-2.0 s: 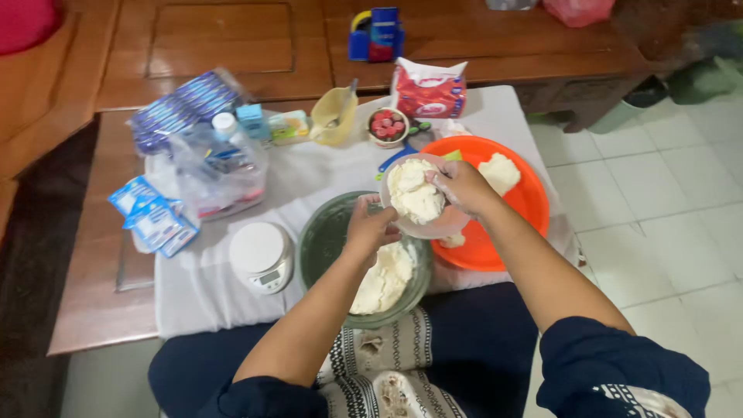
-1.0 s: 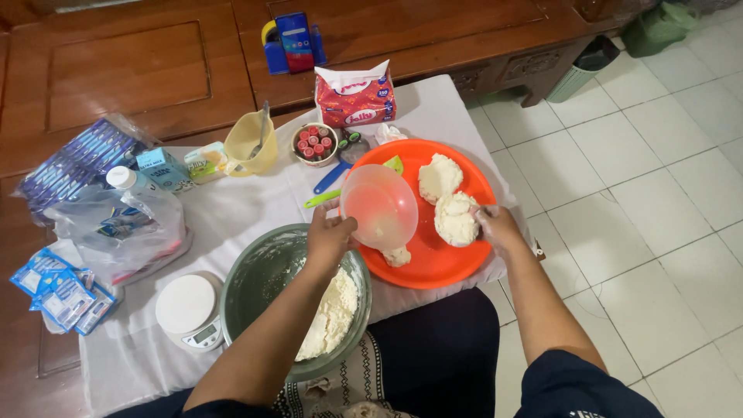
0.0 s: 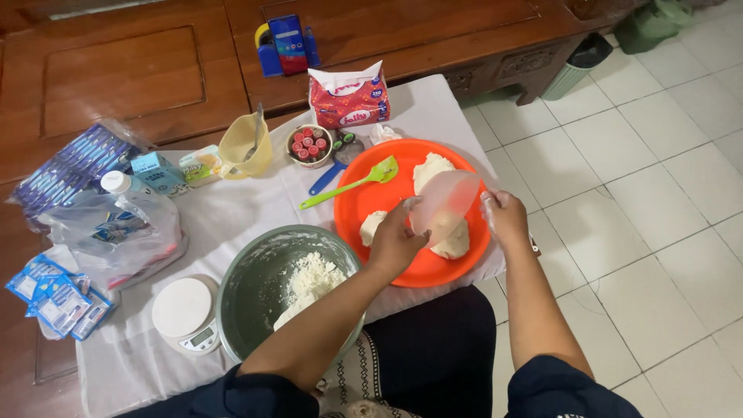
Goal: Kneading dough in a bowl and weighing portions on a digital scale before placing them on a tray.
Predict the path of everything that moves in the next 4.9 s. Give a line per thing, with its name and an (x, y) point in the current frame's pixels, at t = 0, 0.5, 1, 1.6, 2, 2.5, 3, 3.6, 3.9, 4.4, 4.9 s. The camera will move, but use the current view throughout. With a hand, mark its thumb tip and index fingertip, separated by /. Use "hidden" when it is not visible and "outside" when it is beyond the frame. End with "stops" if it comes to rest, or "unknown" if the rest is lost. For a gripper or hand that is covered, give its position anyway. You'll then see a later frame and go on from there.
clear plastic bowl: (445, 206) (471, 219) (416, 182) (130, 273) (111, 302) (105, 317) (122, 319) (132, 321) (139, 318) (149, 318) (134, 327)
round white dough portion: (433, 171) (433, 171) (433, 171) (433, 171) (433, 171) (433, 171) (433, 171) (437, 183) (442, 183) (422, 190) (227, 262)
left hand: (425, 236)/(418, 201) (443, 253)/(451, 226) (401, 225)/(379, 190) (120, 320)/(100, 312) (105, 347)/(87, 341) (105, 360)/(101, 349) (120, 360)/(118, 355) (127, 357)/(110, 369) (143, 351)/(135, 346) (153, 345)/(152, 338) (47, 415)/(79, 379)
right hand: (485, 196)/(488, 193) (494, 222)/(488, 214) (476, 202)/(482, 199) (421, 247)/(425, 251) (419, 241)/(412, 239) (430, 231)/(431, 231) (444, 220)/(443, 216) (435, 180)/(448, 192) (447, 180)/(456, 183) (439, 186)/(445, 190) (239, 252)/(255, 234)

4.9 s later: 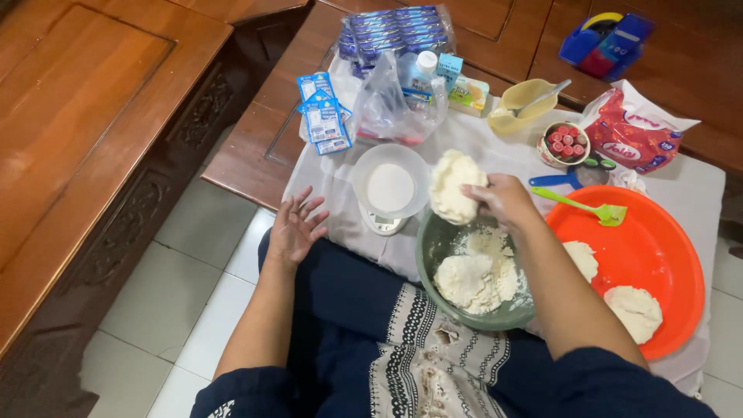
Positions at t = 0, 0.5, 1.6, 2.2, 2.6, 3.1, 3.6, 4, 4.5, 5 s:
round white dough portion: (456, 187) (386, 181) stops
small crumbly dough lump: hidden hidden hidden hidden hidden (484, 252) (481, 257) (473, 231) (382, 179) hidden
left hand: (290, 195)/(309, 187) (310, 175)/(328, 172) (324, 186)/(336, 182) (439, 243)/(427, 215) (440, 244)/(432, 214) (435, 249)/(427, 219) (381, 208)/(363, 185) (366, 194)/(345, 176) (361, 189)/(341, 172) (356, 188)/(335, 170)
right hand: (465, 186)/(476, 181) (391, 184)/(407, 175) (516, 258)/(515, 248) (446, 256)/(451, 258) (450, 252)/(457, 264) (480, 242)/(479, 256) (486, 266)/(491, 249) (472, 233)/(486, 216) (379, 184)/(393, 172) (426, 190)/(431, 182)

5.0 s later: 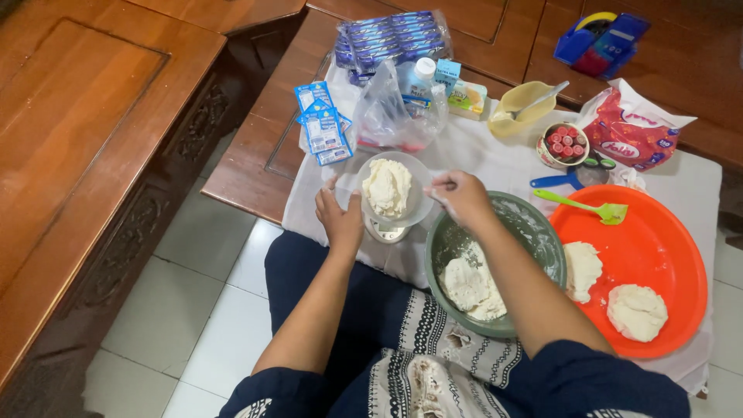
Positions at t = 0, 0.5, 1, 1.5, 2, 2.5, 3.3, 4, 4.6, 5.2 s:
right hand: (430, 192)/(435, 184) (499, 282)/(499, 273) (447, 231)/(447, 221) (375, 194)/(382, 173) (396, 189)/(398, 181) (399, 184)/(401, 176) (408, 175)/(407, 167) (518, 245)/(520, 231) (531, 257)/(529, 247) (497, 239)/(495, 230)

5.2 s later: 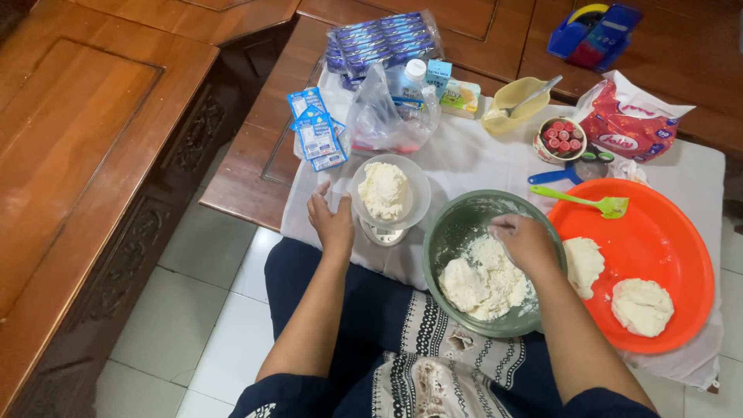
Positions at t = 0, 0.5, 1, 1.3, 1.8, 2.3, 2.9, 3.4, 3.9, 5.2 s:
left hand: (349, 194)/(332, 182) (350, 196)/(339, 185) stops
right hand: (494, 234)/(492, 225) (403, 194)/(407, 178) (388, 192)/(398, 171) (387, 195)/(395, 175) (394, 183)/(395, 179) (401, 174)/(397, 172) (531, 234)/(529, 225) (478, 209)/(480, 200) (467, 210)/(470, 201) (395, 189)/(395, 183)

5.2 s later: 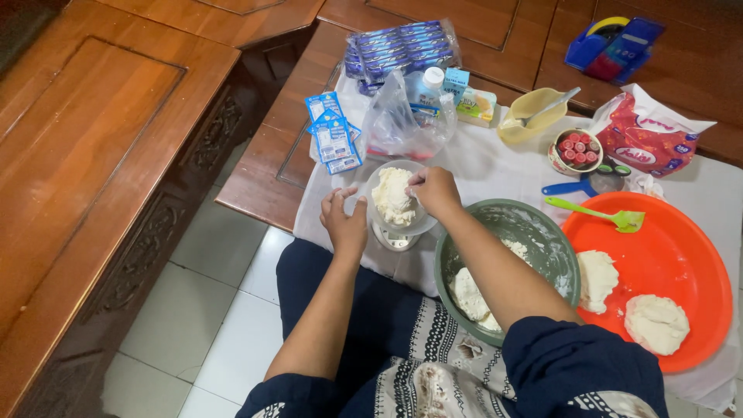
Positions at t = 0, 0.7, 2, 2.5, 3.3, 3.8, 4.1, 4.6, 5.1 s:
clear plastic bowl: (403, 197) (403, 197) (403, 197) (403, 197) (402, 197) (407, 190) (496, 194) (688, 247) (687, 202)
round white dough portion: (395, 196) (395, 196) (395, 196) (395, 196) (395, 196) (401, 187) (494, 185) (693, 248) outside
left hand: (364, 199)/(357, 191) (365, 198)/(359, 189) (369, 197)/(361, 188) (367, 201)/(358, 189) (373, 208)/(366, 204) (375, 204)/(368, 190) (463, 198)/(456, 178) (653, 246)/(633, 223) (670, 212)/(646, 185)
right hand: (411, 193)/(411, 187) (481, 220)/(481, 214) (518, 242)/(517, 231) (417, 196)/(435, 183) (392, 195)/(415, 181) (395, 189)/(420, 171) (488, 188)/(512, 171) (695, 245)/(706, 244) outside

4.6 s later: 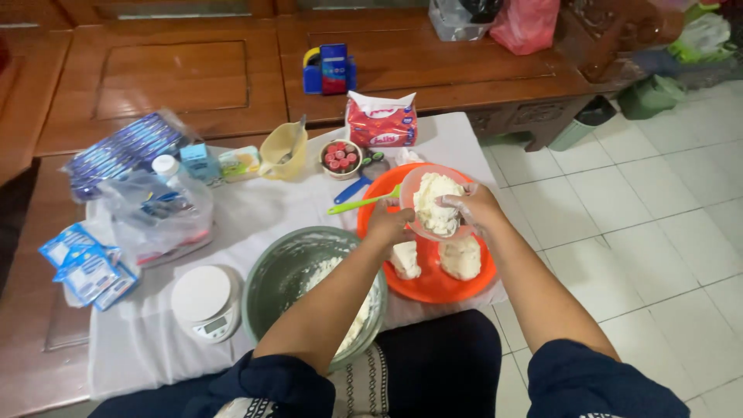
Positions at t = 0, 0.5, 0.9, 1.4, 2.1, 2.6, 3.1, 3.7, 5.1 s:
clear plastic bowl: (439, 202) (423, 168) (423, 160) (421, 168) (274, 255) (197, 285) (204, 279) stops
round white dough portion: (438, 203) (480, 177) (464, 199) stops
oblong white dough portion: (405, 258) (405, 258) (405, 258) (405, 258) (405, 249) (410, 248) (308, 232) (186, 284) (191, 292)
left hand: (412, 216)/(398, 204) (413, 184)/(393, 171) (408, 177)/(389, 164) (406, 186)/(387, 169) (271, 294)/(258, 279) (181, 318)/(163, 317) (183, 311)/(173, 306) (90, 348)/(84, 345) (258, 303)/(256, 299)
right hand: (441, 199)/(453, 191) (482, 175)/(493, 176) (461, 196)/(474, 198) (459, 192)/(482, 193) (410, 242)/(426, 223) (409, 249)/(425, 227) (314, 235)/(328, 200) (193, 287)/(202, 254) (288, 337)/(300, 324)

